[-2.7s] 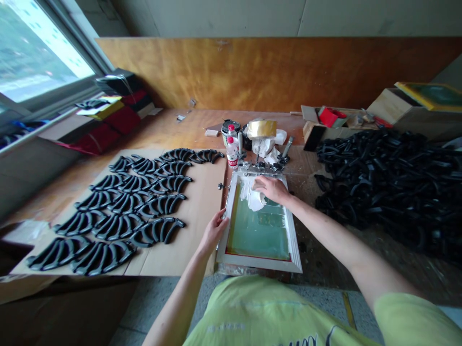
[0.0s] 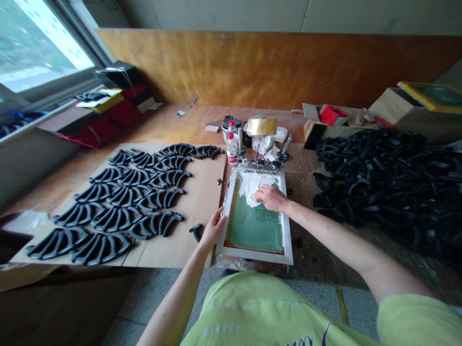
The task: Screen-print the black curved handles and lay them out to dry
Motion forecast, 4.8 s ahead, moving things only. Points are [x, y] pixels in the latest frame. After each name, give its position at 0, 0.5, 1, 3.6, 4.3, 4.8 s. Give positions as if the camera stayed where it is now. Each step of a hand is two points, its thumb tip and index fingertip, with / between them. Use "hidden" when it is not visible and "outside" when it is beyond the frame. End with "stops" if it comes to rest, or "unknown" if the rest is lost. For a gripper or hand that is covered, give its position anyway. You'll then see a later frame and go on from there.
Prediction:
screen-printing frame with green mesh: [256, 215] [257, 216] [269, 173] hidden [261, 209] [262, 170]
small wooden squeegee: [256, 197] [257, 192] [258, 155] [259, 198] [263, 160] [263, 160]
left hand: [226, 216]/[224, 209] [225, 215]/[222, 208] [216, 167]/[224, 166] unknown
right hand: [261, 195]/[258, 198] [257, 195]/[254, 194] [284, 181]/[284, 178] [262, 196]/[260, 200] [280, 160]/[281, 151] [255, 210]/[255, 207]

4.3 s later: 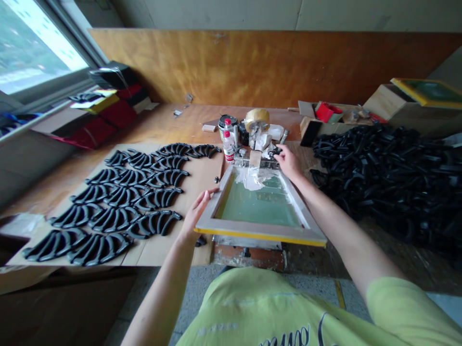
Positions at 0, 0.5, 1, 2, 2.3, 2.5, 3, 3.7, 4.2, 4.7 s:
screen-printing frame with green mesh: [256, 203] [257, 165] [257, 165] [264, 175] [255, 206] [254, 210] [253, 211] [255, 204] [266, 165] [266, 165]
small wooden squeegee: [255, 160] [255, 160] [255, 160] [255, 160] [255, 160] [255, 160] [253, 197] [254, 156] stops
black curved handle: hidden [250, 198] [182, 244] stops
black curved handle: hidden hidden [324, 199] [258, 195] hidden hidden hidden hidden [254, 194] [175, 252]
left hand: [210, 192]/[217, 191] [242, 203]/[246, 206] [181, 246]/[187, 257] [209, 162]/[220, 165] [216, 196]/[222, 196] [224, 213]/[219, 204] [224, 213]/[221, 206] [213, 194]/[220, 194] [232, 192]/[239, 194] [175, 251]/[187, 252]
right hand: [276, 157]/[277, 148] [253, 207]/[252, 204] [332, 212]/[328, 207] [268, 197]/[259, 194] [289, 177]/[284, 172] [263, 171]/[261, 160] [259, 195]/[258, 198] [272, 160]/[271, 149] [257, 203]/[256, 200] [318, 202]/[314, 201]

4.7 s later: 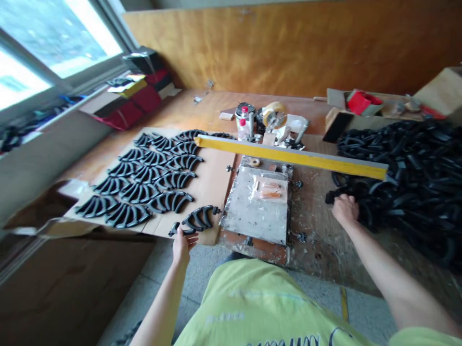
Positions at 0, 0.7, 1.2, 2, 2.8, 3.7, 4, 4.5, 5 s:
screen-printing frame with green mesh: [278, 155] [278, 155] [266, 182] [261, 203] [264, 190] [275, 157] stops
small wooden squeegee: [265, 145] [265, 145] [265, 145] [261, 191] [269, 144] stops
black curved handle: [206, 215] [206, 215] [206, 215] [206, 215] [206, 215] [206, 215] [209, 212] [207, 211] [200, 177]
black curved handle: [200, 218] [200, 218] [200, 218] [200, 218] [200, 218] [200, 218] [201, 215] [200, 212] [193, 180]
black curved handle: [193, 222] [193, 222] [193, 222] [193, 222] [193, 222] [193, 222] [193, 220] [191, 216] [185, 186]
black curved handle: [183, 230] [188, 230] [178, 228] [178, 228] [178, 228] [178, 228] [181, 227] [180, 222] [173, 189]
black curved handle: [335, 196] [264, 187] hidden hidden hidden [173, 235] [177, 235] [176, 231] [168, 197]
left hand: [183, 229]/[195, 232] [192, 218]/[192, 228] [214, 160]/[229, 165] [230, 202]/[230, 197] [216, 170]/[226, 172] [176, 231]/[186, 237] [180, 234]/[186, 244] [188, 231]/[186, 226] [187, 195]/[186, 193]
right hand: [332, 203]/[329, 202] [267, 192]/[262, 189] unknown

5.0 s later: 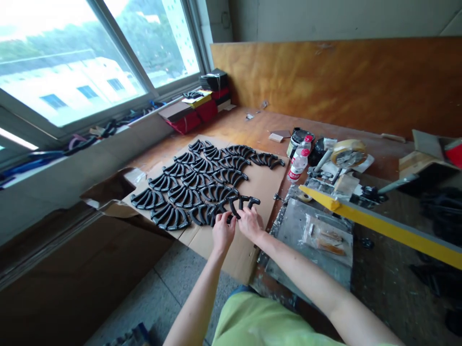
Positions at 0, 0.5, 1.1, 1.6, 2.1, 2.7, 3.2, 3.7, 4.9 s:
screen-printing frame with green mesh: [383, 224] [383, 224] [383, 224] [383, 224] [383, 224] [383, 224] [383, 224] [348, 265] [319, 258]
small wooden squeegee: [345, 186] [345, 186] [345, 186] [345, 186] [345, 186] [345, 186] [345, 186] [345, 186] [347, 257]
black curved handle: [251, 202] [277, 172] [273, 171] stops
black curved handle: [242, 202] [270, 171] [264, 171] stops
black curved handle: [233, 206] [264, 172] [258, 170] stops
black curved handle: [223, 208] [257, 168] [252, 170] stops
black curved handle: [214, 212] [250, 170] [246, 170] stops
black curved handle: hidden hidden hidden [452, 250] [420, 269] [358, 255] [333, 240] hidden hidden
left hand: [234, 217]/[232, 214] [262, 175]/[261, 175] [258, 190]/[257, 187] [262, 226]/[255, 223] [280, 249]/[268, 242] [277, 240]/[270, 234] [289, 213]/[284, 206] [296, 226]/[296, 220] [290, 243]/[283, 231]
right hand: [240, 219]/[239, 216] [265, 180]/[266, 178] [273, 187]/[272, 181] [426, 246]/[437, 244] [421, 286]/[414, 273] [364, 259]/[349, 248] [325, 239]/[324, 223] unknown

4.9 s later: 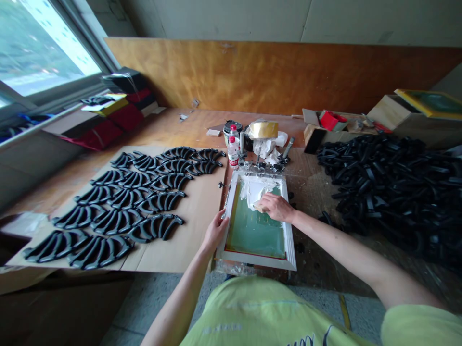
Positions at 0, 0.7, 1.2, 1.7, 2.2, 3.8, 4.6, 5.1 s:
screen-printing frame with green mesh: [258, 219] [273, 176] [270, 173] [270, 173] [261, 210] hidden [277, 170] [277, 170]
small wooden squeegee: [257, 207] [265, 160] stops
black curved handle: hidden [262, 202] [209, 205] [210, 210] stops
black curved handle: hidden hidden [294, 207] [273, 198] hidden [262, 201] [196, 218] [203, 215]
black curved handle: hidden hidden [328, 225] [328, 225] [328, 225] [328, 225] [318, 234] [259, 203]
left hand: [230, 217]/[227, 210] [221, 174]/[227, 173] [216, 205]/[217, 217] [212, 182]/[215, 189] [217, 197]/[225, 198] unknown
right hand: [261, 204]/[259, 205] [268, 205]/[267, 199] [291, 210]/[292, 207] [277, 200]/[275, 197] [287, 192]/[283, 193] [293, 176]/[292, 174] [322, 229]/[314, 228] [262, 205]/[258, 203]

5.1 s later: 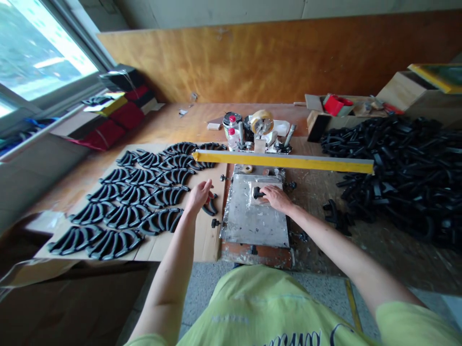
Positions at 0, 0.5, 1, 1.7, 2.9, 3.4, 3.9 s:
screen-printing frame with green mesh: [278, 160] [266, 200] [261, 209] [262, 210] [278, 159] [278, 159] [266, 199]
small wooden squeegee: [260, 146] [260, 146] [252, 181] [254, 170] [258, 150] stops
black curved handle: [261, 194] hidden hidden hidden [197, 216] [204, 214] hidden
black curved handle: hidden hidden hidden hidden [331, 209] [264, 191] hidden
left hand: [212, 181]/[213, 189] [216, 186]/[226, 188] [231, 211]/[228, 204] [229, 207]/[228, 201] [198, 212]/[205, 223] [206, 192]/[208, 201] [214, 188]/[226, 190]
right hand: [264, 196]/[260, 195] [293, 173]/[288, 172] [259, 184]/[258, 185] [259, 177]/[252, 166] [327, 209]/[320, 210] [267, 196]/[263, 193] unknown

